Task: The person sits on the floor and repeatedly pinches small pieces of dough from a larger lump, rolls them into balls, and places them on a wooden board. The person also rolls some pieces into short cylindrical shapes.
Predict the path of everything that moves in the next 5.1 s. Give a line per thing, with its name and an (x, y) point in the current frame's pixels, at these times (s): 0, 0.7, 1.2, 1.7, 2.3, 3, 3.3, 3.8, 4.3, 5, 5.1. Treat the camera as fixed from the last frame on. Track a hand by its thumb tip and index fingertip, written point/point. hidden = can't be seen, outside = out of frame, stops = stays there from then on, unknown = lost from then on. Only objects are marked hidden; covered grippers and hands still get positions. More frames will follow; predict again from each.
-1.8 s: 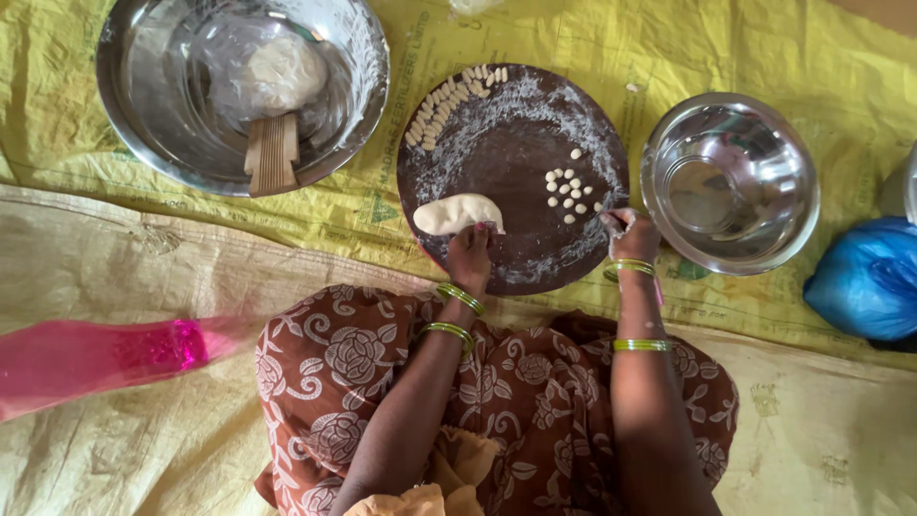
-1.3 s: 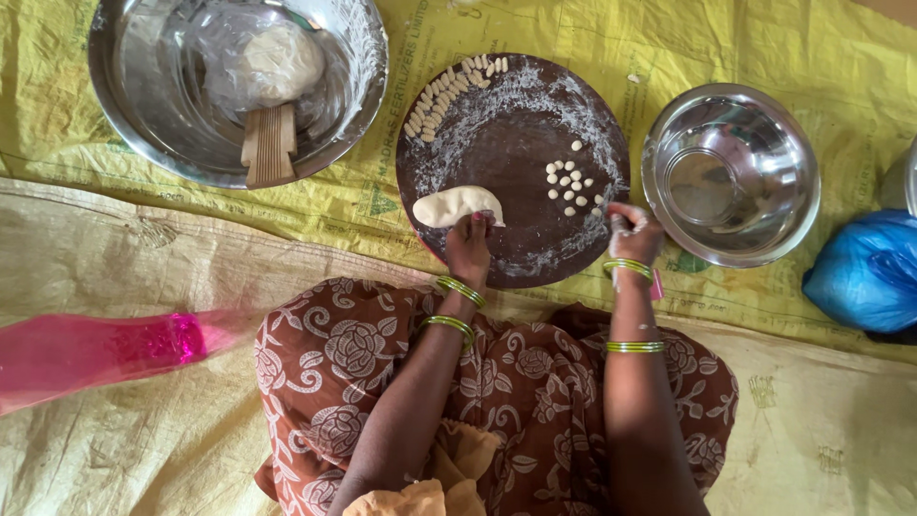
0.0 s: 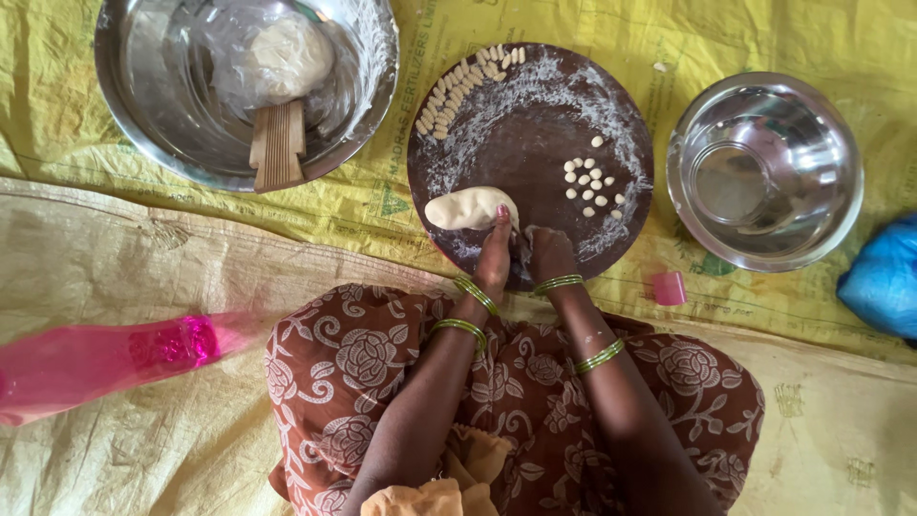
small dough ball: (526, 236) (581, 258) (560, 267) (565, 269) (561, 255) (575, 256) (566, 263) (586, 258) (622, 217) stops
left hand: (499, 208)/(504, 210) (488, 219)/(517, 232) (483, 221)/(512, 232) (486, 223)/(517, 235) (487, 222)/(517, 235) (489, 222)/(518, 237) (489, 222)/(517, 237) (491, 222)/(521, 236) (494, 220)/(523, 232) (468, 215)/(493, 212) (472, 216)/(480, 215)
right hand: (525, 235)/(531, 238) (584, 266)/(585, 252) (555, 269)/(552, 262) (562, 268)/(558, 260) (563, 263)/(559, 256) (576, 252)/(566, 264) (571, 267)/(564, 258) (591, 259)/(589, 253) (611, 223)/(625, 220) (522, 231)/(536, 210) (518, 228)/(533, 210)

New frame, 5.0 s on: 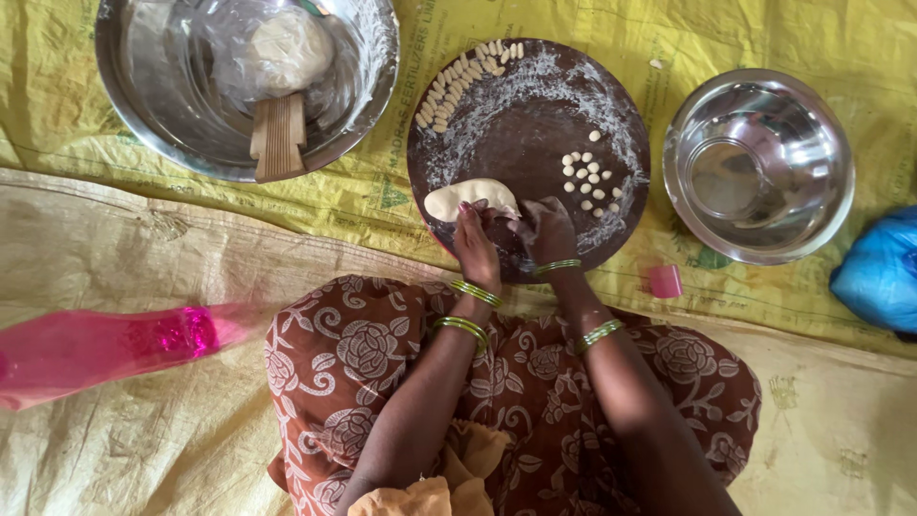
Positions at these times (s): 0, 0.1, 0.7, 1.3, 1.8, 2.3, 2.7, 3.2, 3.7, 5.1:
small dough ball: hidden hidden (521, 213) (545, 239) (570, 254) (551, 258) (557, 255) (560, 248) (578, 252) (573, 247)
left hand: (461, 206)/(486, 205) (465, 207)/(473, 208) (491, 204)/(497, 209) (485, 206)/(494, 206) (466, 217)/(498, 217) (464, 219)/(499, 223) (467, 220)/(503, 222) stops
right hand: (513, 223)/(527, 203) (509, 220)/(524, 202) (517, 214)/(521, 204) (551, 245)/(543, 245) (566, 257)/(566, 249) (550, 260)/(544, 253) (553, 254)/(550, 255) (557, 253)/(560, 239) (578, 243)/(564, 250) (578, 248)/(573, 234)

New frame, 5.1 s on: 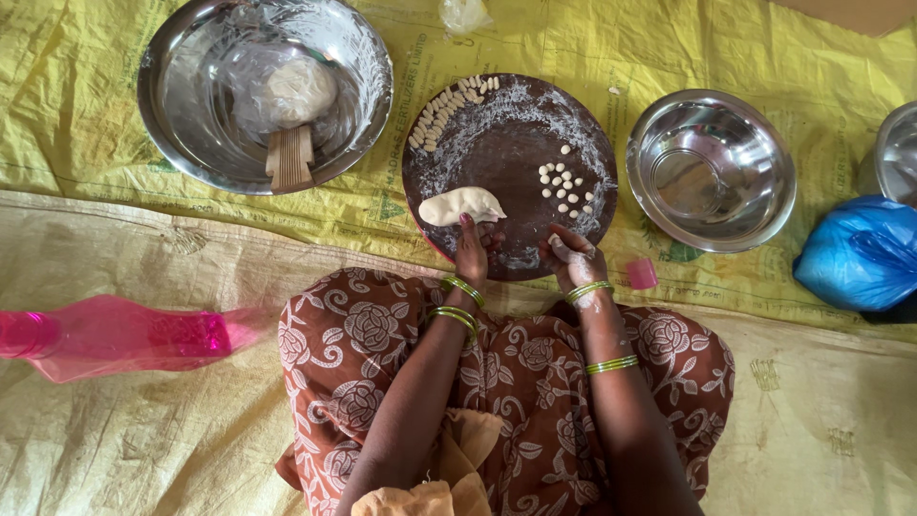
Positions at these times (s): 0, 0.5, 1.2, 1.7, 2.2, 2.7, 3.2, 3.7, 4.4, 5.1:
small dough ball: (553, 239) (593, 193) (586, 156) stops
small dough ball: hidden hidden hidden hidden hidden (513, 205) (546, 235) (550, 241) (544, 245) (553, 236)
left hand: (459, 213)/(494, 224) (469, 208)/(505, 222) (482, 193)/(516, 208) (474, 192)/(506, 200) (444, 201)/(477, 196) (486, 199)/(494, 207) (481, 202)/(494, 206) (463, 206)/(498, 216) stops
right hand: (557, 238)/(552, 227) (598, 187)/(594, 182) (586, 155)/(584, 152) (594, 146)/(593, 141) (502, 207)/(514, 194) (510, 213)/(514, 214) (549, 238)/(544, 229) (540, 244)/(538, 236) (545, 242)/(537, 237) (554, 231)/(543, 244)

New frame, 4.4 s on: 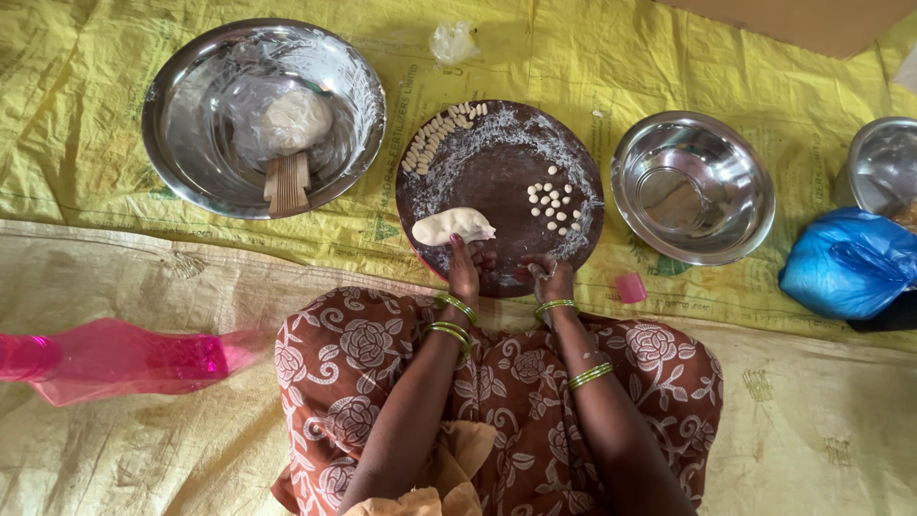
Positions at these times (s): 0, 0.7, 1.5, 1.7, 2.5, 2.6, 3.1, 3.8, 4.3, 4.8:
small dough ball: (530, 267) (537, 258) (525, 267) (535, 259) (537, 262) (535, 262) (554, 237) (576, 201) stops
left hand: (449, 235)/(484, 243) (450, 233)/(484, 242) (450, 233)/(486, 238) (450, 232)/(486, 239) (453, 233)/(486, 241) (451, 232)/(486, 241) (452, 231)/(488, 238) (459, 229)/(494, 239) (436, 230)/(468, 228) (460, 224)/(471, 225)
right hand: (531, 264)/(524, 259) (539, 253)/(529, 266) (538, 255)/(527, 254) (532, 256)/(529, 259) (537, 260)/(534, 256) (535, 259)/(535, 256) (555, 241)/(557, 231) (577, 197)/(588, 192) (540, 218)/(541, 214) (489, 223)/(491, 213)

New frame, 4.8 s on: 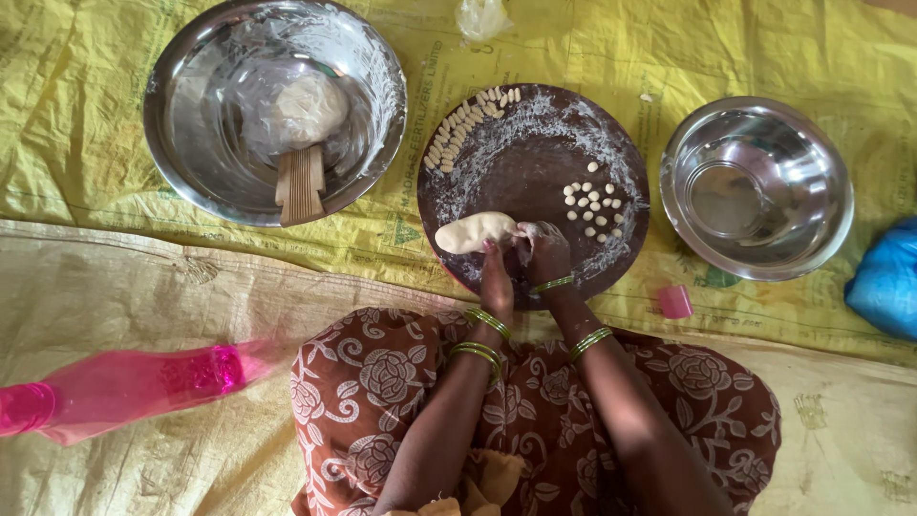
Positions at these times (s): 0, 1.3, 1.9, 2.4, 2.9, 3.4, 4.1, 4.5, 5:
small dough piece: (521, 232) (558, 272) (564, 273) (570, 278) (576, 270) (580, 265) (564, 270) (554, 276) (540, 283)
left hand: (484, 238)/(496, 233) (475, 247)/(514, 242) (480, 245)/(518, 249) (482, 245)/(519, 248) (481, 246)/(518, 248) (482, 247)/(518, 246) (499, 244)/(524, 250) (546, 277)/(548, 263) (537, 271)/(527, 261)
right hand: (516, 237)/(519, 225) (559, 274)/(558, 264) (559, 269)/(560, 263) (564, 271)/(564, 265) (576, 259)/(568, 258) (579, 254)/(571, 261) (568, 268)/(564, 262) (563, 272)/(560, 268) (545, 282)/(550, 274)

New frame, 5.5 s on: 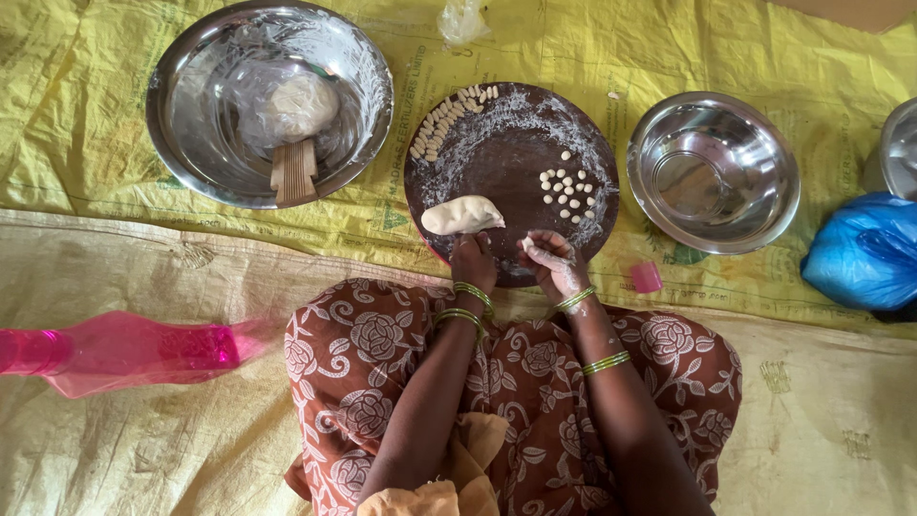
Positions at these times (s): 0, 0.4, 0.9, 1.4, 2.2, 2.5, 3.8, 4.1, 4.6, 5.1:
small dough piece: (529, 244) (544, 240) (543, 247) (546, 244) (549, 240) (543, 245) (511, 261) (516, 260) (509, 227) (509, 224)
left hand: (483, 232)/(479, 242) (501, 239)/(498, 246) (505, 241)/(504, 244) (506, 242)/(503, 244) (505, 241)/(503, 244) (505, 242)/(503, 243) (505, 251)/(490, 244) (505, 253)/(492, 238) (509, 256)/(488, 245) (507, 264)/(490, 218)
right hand: (533, 248)/(531, 237) (547, 237)/(535, 238) (541, 242)/(537, 245) (547, 238)/(540, 237) (549, 235)/(542, 238) (546, 242)/(545, 238) (513, 259)/(512, 250) (522, 257)/(522, 255) (506, 226)/(511, 214) (503, 229)/(508, 229)

